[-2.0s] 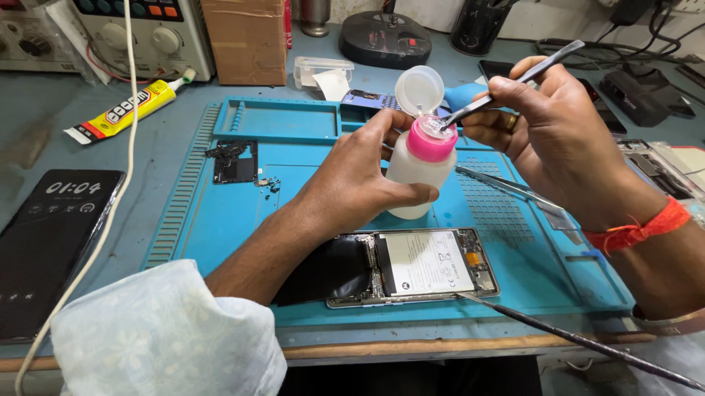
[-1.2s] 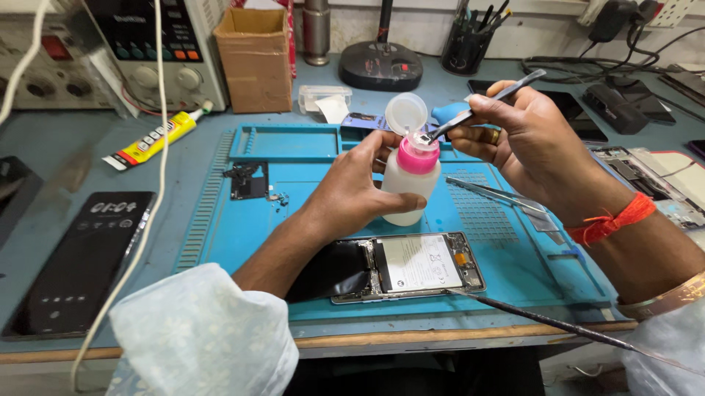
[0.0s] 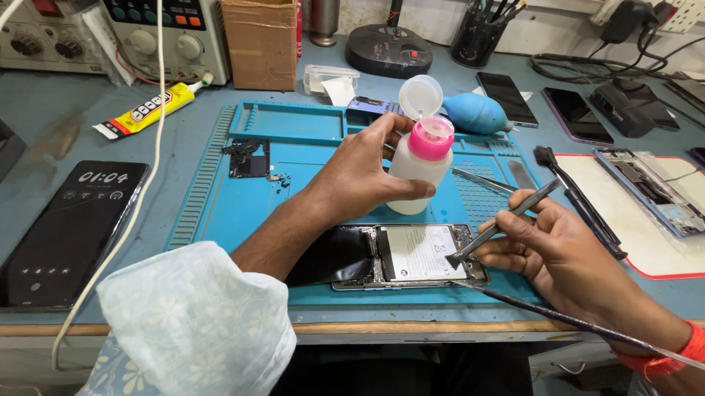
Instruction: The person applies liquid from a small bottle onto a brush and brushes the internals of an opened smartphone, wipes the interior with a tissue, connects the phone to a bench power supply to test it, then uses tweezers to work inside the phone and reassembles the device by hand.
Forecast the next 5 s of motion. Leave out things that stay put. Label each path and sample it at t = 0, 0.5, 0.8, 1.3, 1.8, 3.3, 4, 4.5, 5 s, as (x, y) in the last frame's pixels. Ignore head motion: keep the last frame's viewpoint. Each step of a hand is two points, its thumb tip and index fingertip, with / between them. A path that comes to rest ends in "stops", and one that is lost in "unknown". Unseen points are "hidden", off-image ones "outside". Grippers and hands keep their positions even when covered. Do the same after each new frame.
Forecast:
small plastic bottle with pink cap: (420, 164) (421, 166) (421, 167) (420, 165) (423, 166) (399, 151) (392, 143) (393, 141) (396, 146)
black flat-tipped spudger: (503, 223) (504, 228) (507, 228) (521, 228) (522, 218) (505, 235) (501, 236) (502, 236) (500, 208)
left hand: (435, 197)/(415, 132) (435, 198)/(416, 134) (435, 198)/(416, 134) (435, 198)/(414, 133) (435, 199)/(416, 134) (415, 178)/(393, 120) (406, 166)/(389, 112) (404, 166)/(392, 111) (406, 170)/(400, 117)
right hand: (511, 214)/(505, 208) (509, 225)/(508, 215) (511, 226)/(511, 217) (516, 229)/(525, 218) (502, 244)/(510, 218) (519, 259)/(507, 213) (496, 247)/(496, 217) (491, 241)/(491, 213) (498, 200)/(505, 205)

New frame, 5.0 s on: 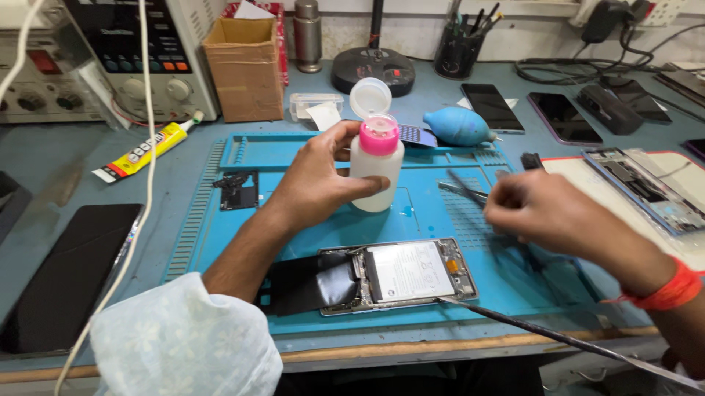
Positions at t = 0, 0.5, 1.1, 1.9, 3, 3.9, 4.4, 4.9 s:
black flat-tipped spudger: (491, 216) (448, 50) (431, 65) (436, 196) (431, 218) (436, 62) (450, 176) (440, 208)
left hand: (387, 186)/(378, 134) (389, 184)/(374, 129) (386, 180)/(373, 127) (389, 175)/(372, 122) stops
right hand: (488, 208)/(496, 211) (452, 43)/(450, 45) (420, 71)/(422, 76) (442, 191)/(437, 189) (427, 250)/(423, 215) (433, 63)/(436, 62) (456, 172)/(451, 169) (443, 220)/(437, 206)

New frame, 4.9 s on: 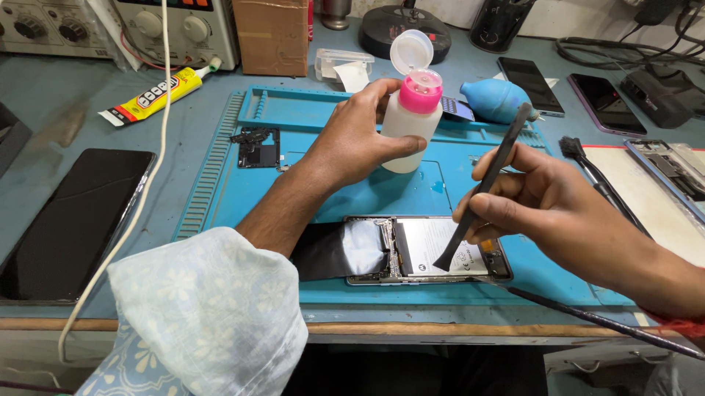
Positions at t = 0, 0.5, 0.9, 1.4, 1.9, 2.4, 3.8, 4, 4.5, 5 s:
black flat-tipped spudger: (483, 187) (487, 200) (494, 204) (505, 170) (495, 214) stops
opened smartphone with exposed battery: (426, 250) (426, 250) (426, 250) (426, 250) (426, 250) (426, 250) (426, 250) (426, 250) (423, 249) (395, 248)
white tissue: hidden hidden hidden hidden (503, 81) (503, 81) (587, 107) (563, 101) (523, 205) (428, 274)
black-screen smartphone with light blue frame: (531, 85) (531, 85) (531, 85) (531, 85) (531, 85) (531, 85) (558, 93) (554, 91) (567, 77) (567, 77)
left hand: (423, 147)/(406, 88) (423, 149)/(406, 88) (423, 152)/(404, 90) (416, 166)/(366, 77) (383, 217)/(344, 113) (344, 220)/(321, 149) (350, 210)/(329, 147) (358, 221)/(343, 155) (378, 298)/(375, 206) (379, 297)/(375, 205)
right hand: (479, 199)/(471, 185) (471, 238)/(470, 216) (478, 245)/(469, 221) (501, 183)/(492, 160) (567, 83)/(576, 67) (540, 74)/(541, 81) (538, 99)/(573, 104) (527, 97)/(536, 94) (517, 212)/(494, 205) (423, 288)/(414, 280)

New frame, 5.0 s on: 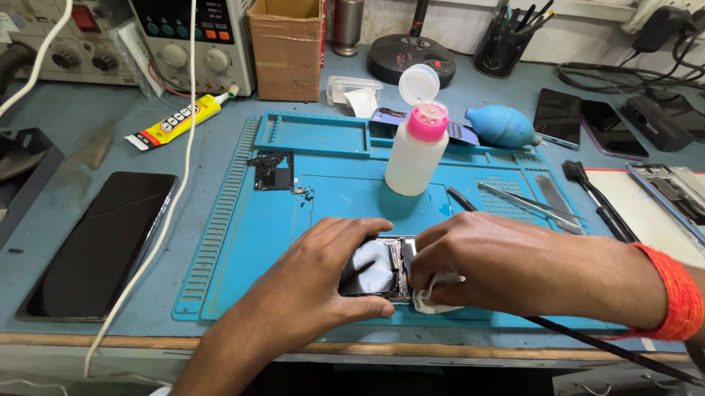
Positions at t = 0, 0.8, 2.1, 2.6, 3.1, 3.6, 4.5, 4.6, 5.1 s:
opened smartphone with exposed battery: (403, 270) (429, 269) (457, 289) stops
white tissue: (436, 295) (549, 194) (595, 187) stops
black-screen smartphone with light blue frame: (557, 117) (557, 117) (587, 73) (551, 144) (475, 197) (410, 349) (372, 248) (373, 246) (400, 235)
white charging cable: (184, 180) (184, 180) (184, 180) (184, 180) (189, 186) (184, 195) (68, 212) stops
left hand: (389, 318)/(384, 228) (383, 313)/(371, 237) (397, 275)/(377, 211) (369, 307)/(359, 248) (147, 369)/(101, 336) (249, 389)/(257, 387) (261, 313)/(260, 292) (264, 310)/(261, 293) (269, 309)/(263, 307)
right hand: (431, 309)/(422, 301) (523, 201)/(528, 187) (607, 61)/(593, 51) (583, 149)/(512, 129) (523, 211)/(512, 172) (478, 340)/(413, 236) (372, 267)/(371, 210) (371, 266)/(371, 210) (368, 276)/(405, 209)

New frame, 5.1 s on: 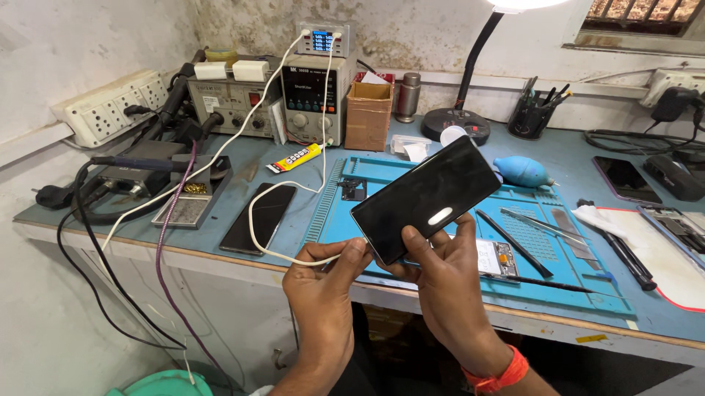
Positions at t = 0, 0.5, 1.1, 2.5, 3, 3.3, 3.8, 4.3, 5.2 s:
opened smartphone with exposed battery: (484, 257) (484, 257) (484, 257) (484, 257) (484, 257) (459, 253) (464, 252) (466, 255) (462, 251)
long metal pry tool with black grip: (544, 284) (544, 284) (544, 284) (544, 284) (544, 284) (544, 284) (565, 281) (549, 230) (564, 252)
black-screen smartphone with light blue frame: (425, 199) (418, 207) (371, 187) (315, 185) stops
white charging cable: (268, 190) (267, 193) (183, 196) (251, 195) (219, 206) stops
black smartphone with lock-screen clock: (258, 218) (258, 218) (258, 218) (249, 201) (243, 212) stops
left hand: (355, 244)/(350, 247) (356, 251)/(351, 255) (163, 180)/(191, 165) (255, 224)/(239, 197) (410, 279)/(408, 216) (444, 292)/(450, 230) (434, 284)/(457, 228) (431, 280)/(464, 229) (439, 267)/(465, 221)
right hand: (409, 229)/(433, 202) (397, 240)/(423, 212) (376, 200)/(381, 183) (340, 164)/(341, 153) (607, 279)/(608, 168) (617, 358)/(641, 243) (519, 294)/(510, 282) (520, 261)/(511, 260) (524, 273)/(513, 263)

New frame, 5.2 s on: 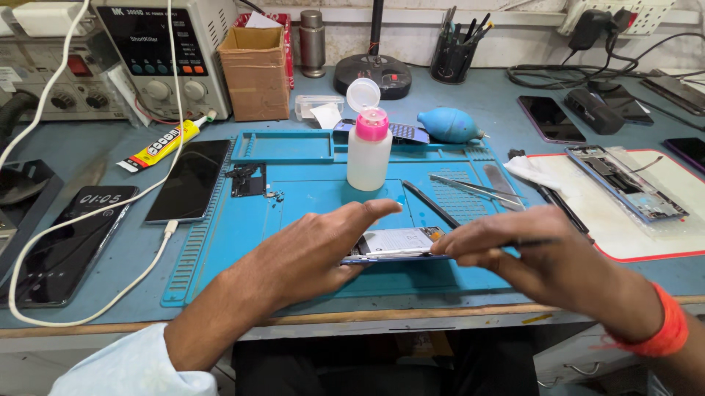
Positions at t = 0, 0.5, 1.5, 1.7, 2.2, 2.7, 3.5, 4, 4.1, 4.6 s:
long metal pry tool with black grip: (518, 242) (510, 226) (526, 269) (529, 277) (522, 195) (526, 281) (535, 300) (481, 348) (482, 348) (490, 333)
left hand: (368, 266)/(392, 202) (371, 262)/(390, 198) (358, 253)/(387, 193) (360, 254)/(386, 193) (360, 248)/(389, 189) (363, 255)/(388, 188) (373, 272)/(382, 187) (399, 281)/(402, 205) (396, 282)/(404, 211) (384, 275)/(400, 216)
right hand: (468, 262)/(454, 251) (476, 244)/(458, 236) (464, 261)/(454, 250) (468, 264)/(452, 252) (463, 226)/(449, 219) (461, 263)/(445, 249) (467, 283)/(453, 265) (436, 316)/(425, 303) (433, 317)/(425, 301) (431, 308)/(423, 289)

